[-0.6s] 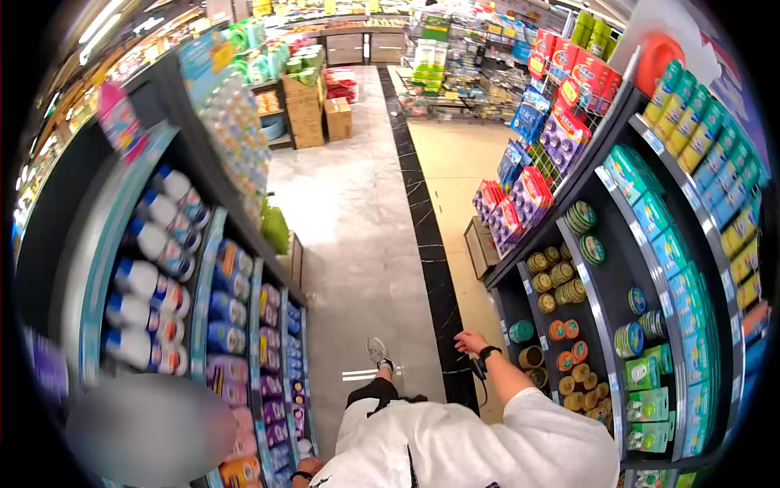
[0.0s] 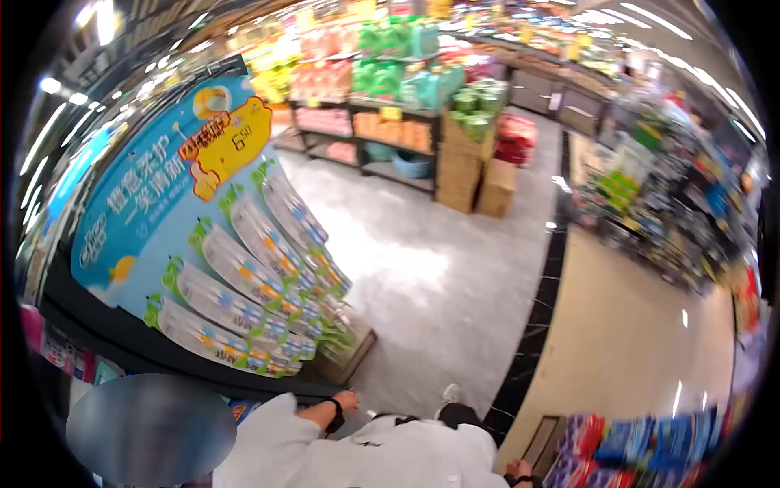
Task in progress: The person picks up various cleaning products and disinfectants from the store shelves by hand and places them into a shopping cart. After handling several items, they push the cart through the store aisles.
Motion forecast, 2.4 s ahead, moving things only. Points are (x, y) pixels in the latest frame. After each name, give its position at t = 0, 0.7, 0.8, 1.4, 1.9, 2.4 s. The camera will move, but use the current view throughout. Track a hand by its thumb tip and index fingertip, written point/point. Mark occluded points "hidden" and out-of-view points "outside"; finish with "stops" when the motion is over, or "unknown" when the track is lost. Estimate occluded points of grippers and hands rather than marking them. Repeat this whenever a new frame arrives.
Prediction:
metal shopping cart: hidden hidden (171, 216) (171, 216) (171, 216) (149, 212)
left hand: (359, 401)/(356, 403) (391, 308)/(390, 313) (378, 276)/(379, 282) (349, 219)/(356, 222) (251, 198)/(255, 199) (168, 195)/(168, 199)
right hand: (518, 453)/(511, 455) (462, 197)/(460, 201) (450, 186)/(448, 189) (345, 135)/(345, 139) (311, 142)/(313, 146) (209, 165)/(211, 168)

